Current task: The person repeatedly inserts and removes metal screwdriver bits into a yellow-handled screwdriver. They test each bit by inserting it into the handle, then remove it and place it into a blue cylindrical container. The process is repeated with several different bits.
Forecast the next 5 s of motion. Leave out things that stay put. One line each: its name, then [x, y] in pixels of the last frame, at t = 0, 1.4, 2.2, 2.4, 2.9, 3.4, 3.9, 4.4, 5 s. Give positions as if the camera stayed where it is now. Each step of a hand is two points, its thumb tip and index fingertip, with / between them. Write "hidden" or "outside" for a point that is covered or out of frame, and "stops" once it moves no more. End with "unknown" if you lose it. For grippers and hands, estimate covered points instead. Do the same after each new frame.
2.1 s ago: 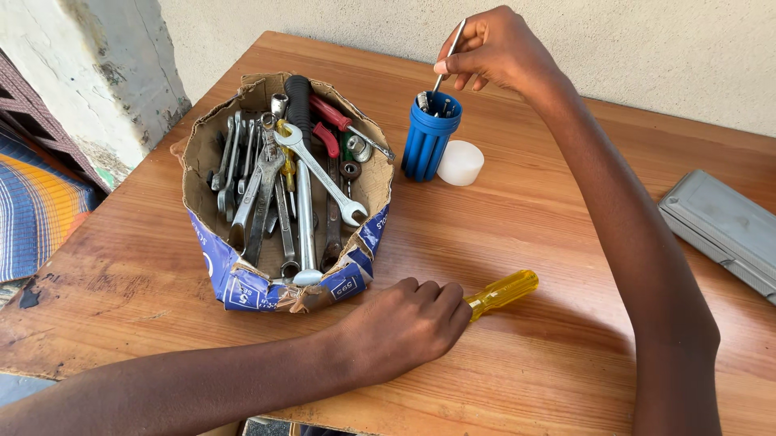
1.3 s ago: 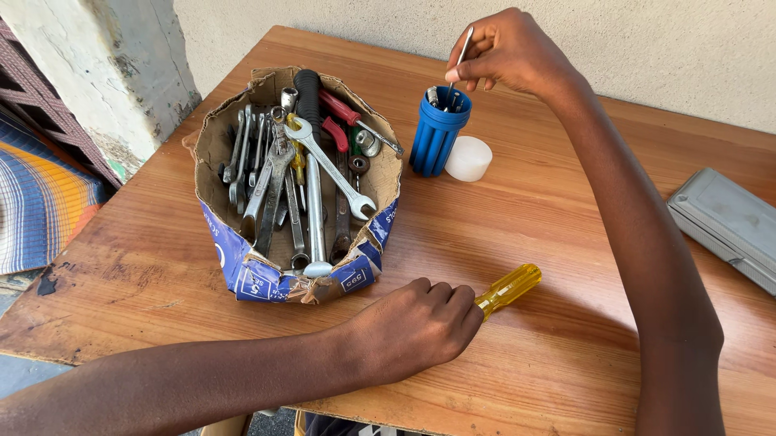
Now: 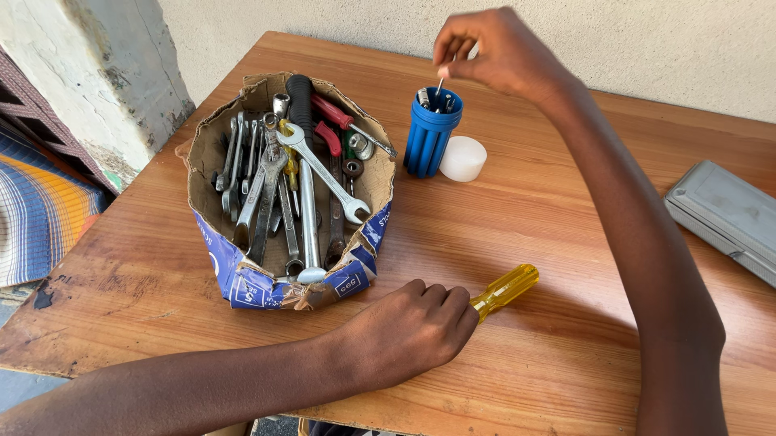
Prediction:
blue cylindrical container: [430, 134] [430, 134] [430, 134] [432, 135] [433, 142] [430, 145] [432, 156] stops
right hand: [438, 72]/[441, 61] [442, 67]/[447, 50] [439, 142]/[425, 85] [439, 154]/[428, 89] [438, 176]/[422, 110] [437, 179]/[417, 114] [422, 164]/[454, 107] [437, 98]/[484, 93] [463, 170]/[458, 130]

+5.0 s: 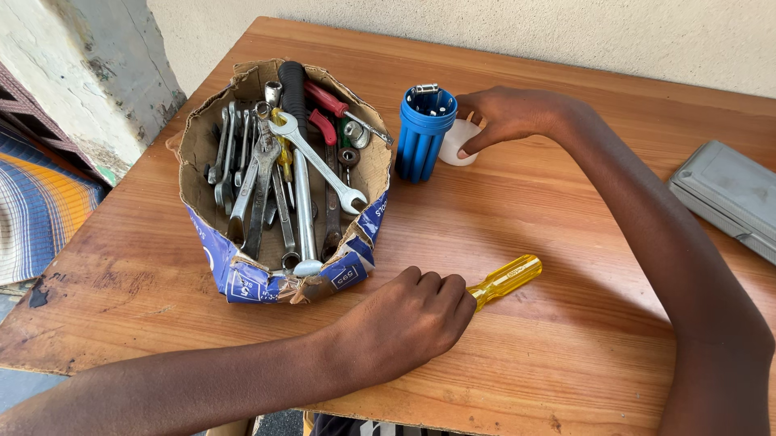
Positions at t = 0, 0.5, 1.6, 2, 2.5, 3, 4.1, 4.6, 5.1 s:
yellow screwdriver handle: [504, 281] [497, 277] [454, 76] [432, 107] [432, 125] [432, 125] hidden hidden hidden
blue cylindrical container: [423, 137] [423, 137] [423, 137] [423, 137] [423, 137] [423, 137] [423, 137] [428, 154] [413, 179]
white plastic cap: [458, 143] [466, 148] [466, 148] [466, 148] [463, 154] [481, 60] [435, 102] [440, 105] [420, 129]
left hand: [442, 318]/[438, 304] [449, 300]/[439, 290] [413, 188]/[398, 139] [414, 187]/[398, 144] [402, 179]/[383, 135] [396, 191]/[392, 128] [402, 196]/[402, 144] [405, 189]/[400, 146] [420, 195]/[407, 139]
right hand: [461, 158]/[456, 118] [483, 146]/[461, 92] [482, 44]/[483, 42] [439, 106]/[444, 76] [479, 177]/[470, 121] [488, 81]/[492, 35] [432, 126]/[454, 95] [431, 138]/[422, 85] [412, 173]/[392, 117]

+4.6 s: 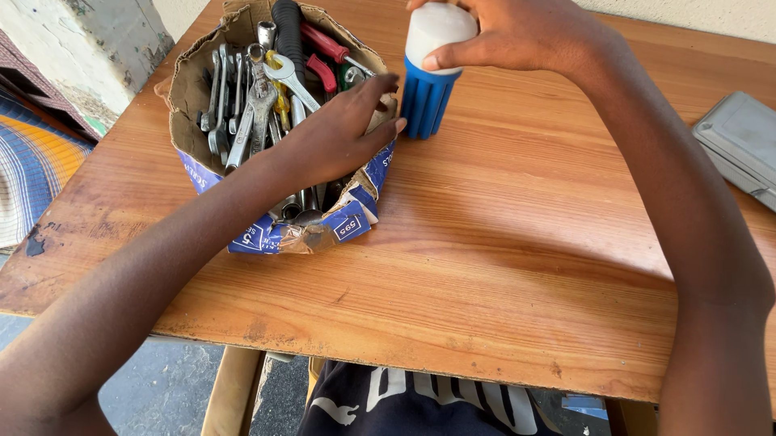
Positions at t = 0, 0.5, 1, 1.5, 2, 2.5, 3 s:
blue cylindrical container: [428, 97] [411, 124] [411, 125] [420, 145] [412, 137] stops
white plastic cap: [441, 36] [419, 62] [422, 69] [434, 102] [421, 91] stops
left hand: [401, 127]/[396, 81] [418, 134]/[404, 74] [416, 131]/[394, 73] [395, 113]/[394, 53] [373, 129]/[395, 96] [419, 135]/[385, 49] [416, 139]/[398, 58]
right hand: [430, 70]/[420, 8] [408, 103]/[386, 42] [426, 74]/[389, 19] [477, 159]/[473, 106] [467, 139]/[473, 90] [463, 178]/[466, 130] [462, 176]/[466, 129]

